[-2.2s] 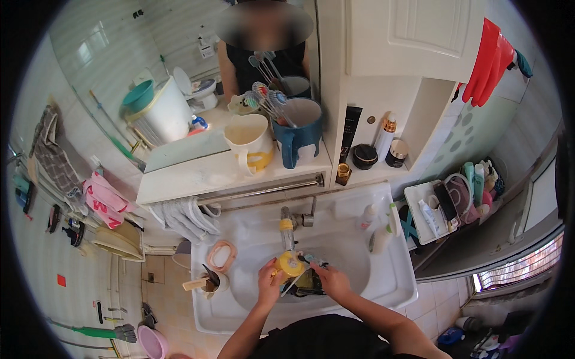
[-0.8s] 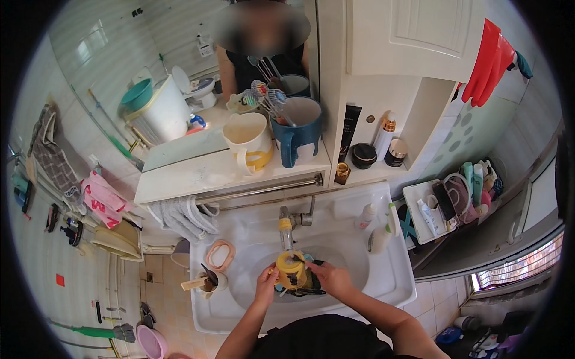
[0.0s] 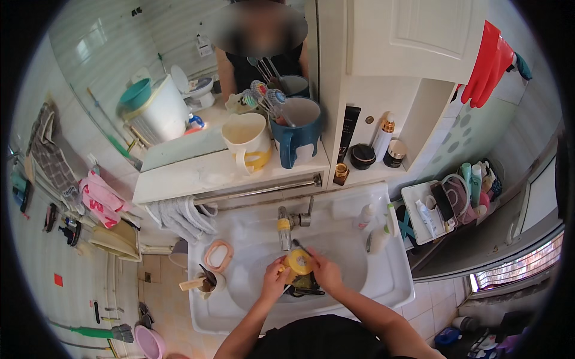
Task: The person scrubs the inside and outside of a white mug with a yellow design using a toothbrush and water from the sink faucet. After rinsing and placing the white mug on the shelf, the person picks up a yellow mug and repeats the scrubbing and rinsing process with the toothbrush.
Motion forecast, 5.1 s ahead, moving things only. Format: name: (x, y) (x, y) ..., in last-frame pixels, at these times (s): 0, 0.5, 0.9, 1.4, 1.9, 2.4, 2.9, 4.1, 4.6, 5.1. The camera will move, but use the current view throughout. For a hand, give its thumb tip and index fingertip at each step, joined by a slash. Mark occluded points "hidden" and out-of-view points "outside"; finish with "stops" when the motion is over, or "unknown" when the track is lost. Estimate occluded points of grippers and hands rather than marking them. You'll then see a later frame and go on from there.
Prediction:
yellow mug: (297, 264) (299, 264) (301, 263) (300, 262) (299, 262) (298, 260) (297, 259) (290, 257) (289, 257) (281, 264)
black toothbrush: (306, 251) (306, 209) (303, 210) (301, 208) (301, 208) (300, 209) (308, 246) (303, 259) (303, 247) (301, 256)
left hand: (287, 269)/(285, 263) (287, 269)/(286, 264) (290, 268)/(287, 260) (289, 269)/(285, 262) (287, 267)/(284, 263) (287, 267)/(283, 263) (284, 266)/(281, 264) (279, 265)/(276, 260) (276, 265)/(275, 260) (267, 262)/(270, 259)
right hand: (311, 263)/(311, 253) (305, 212)/(313, 214) (306, 215)/(311, 213) (305, 214)/(309, 213) (305, 213)/(308, 213) (304, 213)/(308, 211) (314, 250)/(309, 241) (305, 263)/(292, 256) (307, 255)/(298, 246) (309, 258)/(300, 250)

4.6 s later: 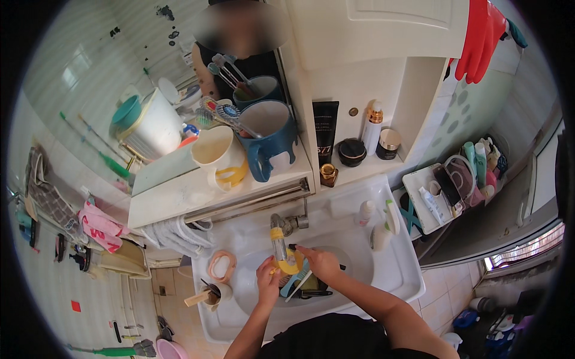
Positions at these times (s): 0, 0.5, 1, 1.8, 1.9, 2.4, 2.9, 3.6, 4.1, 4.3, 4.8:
yellow mug: (290, 262) (283, 269) (280, 257) (290, 260) (293, 259) (295, 265) (295, 259) (290, 265) (301, 265) stops
black toothbrush: (303, 250) (302, 261) (306, 259) (303, 262) (297, 266) (298, 263) (298, 269) (308, 253) (312, 254) (315, 252) (318, 254)
left hand: (279, 272)/(276, 266) (268, 269)/(272, 266) (263, 262)/(267, 260) (280, 267)/(279, 265) (282, 267)/(281, 264) (283, 264)/(285, 265) (275, 260)/(279, 265) (272, 269)/(282, 268) (283, 270)/(296, 273) (284, 265)/(286, 267) (304, 279)/(301, 278)
right hand: (308, 259)/(297, 250) (311, 262)/(300, 255) (314, 267)/(302, 258) (311, 269)/(298, 261) (307, 271)/(294, 263) (309, 268)/(295, 258) (311, 275)/(296, 267) (313, 258)/(308, 249) (312, 265)/(312, 249) (314, 263)/(315, 247) (315, 262)/(317, 249)

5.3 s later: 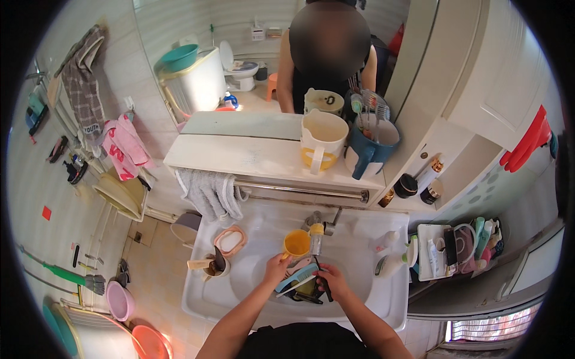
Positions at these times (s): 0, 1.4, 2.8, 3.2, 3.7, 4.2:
yellow mug: (296, 244) (290, 231) stops
black toothbrush: (323, 279) (267, 266) (244, 259) (250, 250) (242, 256) (244, 249)
left hand: (291, 257)/(289, 257) (217, 294)/(213, 291) (222, 243)/(227, 241) (224, 244)/(227, 240) (232, 260)/(238, 233) (234, 261)/(239, 233)
right hand: (320, 271)/(319, 265) (275, 275)/(271, 266) (255, 268)/(249, 257) (255, 262)/(252, 252) (250, 265)/(246, 255) (252, 263)/(247, 253)

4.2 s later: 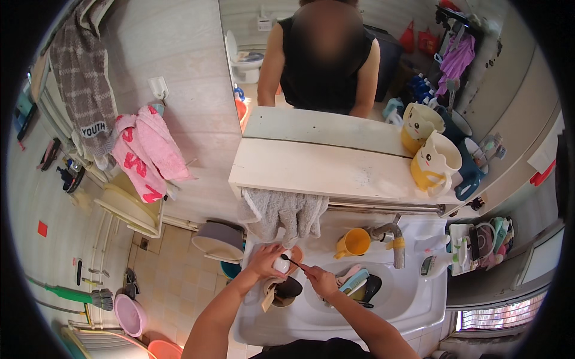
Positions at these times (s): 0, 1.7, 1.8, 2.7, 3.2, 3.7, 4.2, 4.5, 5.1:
yellow mug: (355, 242) (355, 242) (355, 242) (355, 242) (344, 242) (361, 273) (364, 273) (374, 264) (371, 289)
black toothbrush: (296, 264) (344, 285) (349, 286) (392, 300) (390, 297) (388, 292) (382, 277) (382, 268) (371, 283)
left hand: (284, 278)/(287, 247) (265, 287)/(260, 289) (287, 291)/(281, 292) (367, 258)/(362, 258) (341, 250)/(326, 258) (351, 280)/(344, 276) (355, 278)/(348, 274) (363, 270)/(356, 265) (353, 293)/(348, 295)
right hand: (306, 278)/(300, 269) (352, 291)/(343, 282) (356, 292)/(348, 283) (397, 304)/(391, 297) (393, 300)/(388, 293) (393, 302)/(392, 294) (386, 283)/(386, 278) (382, 277)/(386, 274) (371, 299)/(374, 294)

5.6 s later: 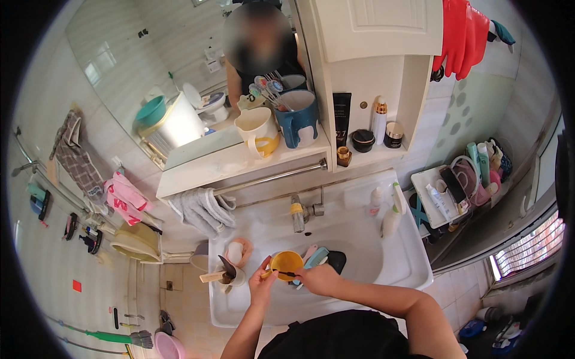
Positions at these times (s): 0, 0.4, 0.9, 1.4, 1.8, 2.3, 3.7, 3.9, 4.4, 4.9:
yellow mug: (287, 266) (284, 266) (281, 267) (274, 261) (276, 260) (272, 257) (272, 254) (276, 258) (273, 255) (265, 252)
black toothbrush: (292, 275) (292, 261) (286, 274) (287, 264) (283, 271) (289, 262) (299, 252) (296, 272) (298, 255) (293, 274)
left hand: (275, 272)/(270, 277) (273, 272)/(269, 276) (272, 275)/(267, 275) (270, 275)/(260, 273) (273, 273)/(261, 273) (274, 269)/(262, 269) (275, 267)/(264, 268) (277, 268)/(266, 268) (276, 268)/(264, 267) (272, 266)/(258, 268)
right hand: (300, 278)/(303, 274) (297, 270)/(302, 268) (298, 279)/(296, 273) (297, 274)/(295, 268) (297, 276)/(289, 266) (311, 277)/(299, 270) (318, 271)/(307, 259) (313, 277)/(303, 264) (313, 270)/(305, 262) (312, 280)/(304, 272)

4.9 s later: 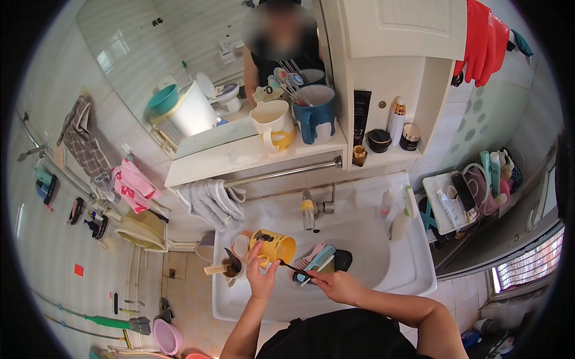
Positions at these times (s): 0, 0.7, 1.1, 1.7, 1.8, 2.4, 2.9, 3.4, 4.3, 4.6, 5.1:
yellow mug: (273, 247) (270, 246) (273, 248) (288, 257) (293, 259) (294, 259) (295, 260) (291, 261) stops
black toothbrush: (299, 271) (303, 266) (310, 254) (301, 263) (307, 252) (306, 267) (300, 273) (305, 268) (298, 260) (305, 260) (305, 258)
left hand: (279, 261)/(264, 263) (278, 260)/(264, 263) (277, 262)/(264, 263) (286, 267)/(275, 267) (289, 268)/(278, 269) (288, 260)/(282, 254) (289, 256)/(283, 248) (270, 257)/(270, 253) (266, 253)/(278, 252) (266, 252)/(279, 251) (264, 249)/(276, 248)
right hand: (318, 279)/(311, 270) (328, 278)/(318, 266) (333, 272)/(322, 261) (322, 272)/(310, 263) (321, 264)/(310, 255) (315, 273)/(308, 264) (301, 278)/(302, 273) (300, 270)/(300, 266) (310, 273)/(301, 266) (314, 268)/(303, 258) (313, 266)/(304, 261)

